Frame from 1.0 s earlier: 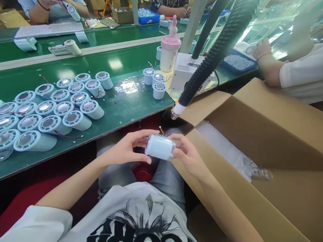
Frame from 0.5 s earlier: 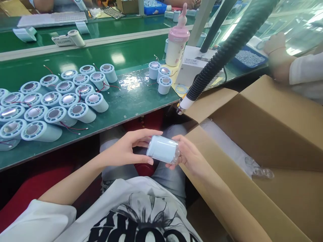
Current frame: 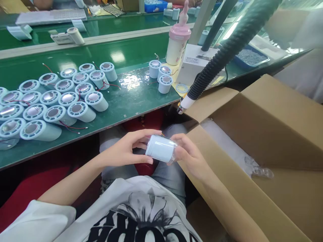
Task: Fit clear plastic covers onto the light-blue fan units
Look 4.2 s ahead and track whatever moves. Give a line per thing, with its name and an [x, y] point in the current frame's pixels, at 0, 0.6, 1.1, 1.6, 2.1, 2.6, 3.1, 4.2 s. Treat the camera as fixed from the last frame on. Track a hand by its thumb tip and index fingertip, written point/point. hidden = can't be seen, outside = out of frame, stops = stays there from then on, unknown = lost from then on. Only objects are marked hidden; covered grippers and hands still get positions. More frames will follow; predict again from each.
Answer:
light-blue fan unit with clear plastic cover: [161, 149] [175, 121] [174, 122] [172, 128] [170, 141] [164, 150] [163, 154] [163, 157]
left hand: [153, 162]/[163, 133] [179, 116]/[178, 110] [175, 119]/[175, 109] [167, 132]/[170, 115] [161, 155]/[169, 127] [154, 166]/[167, 135] [152, 170]/[167, 142] [151, 175]/[167, 145]
right hand: [174, 144]/[170, 142] [185, 119]/[175, 120] [184, 119]/[174, 123] [185, 128]/[179, 127] [180, 150]/[179, 134] [171, 165]/[174, 145] [174, 157]/[172, 145] [171, 140]/[157, 160]

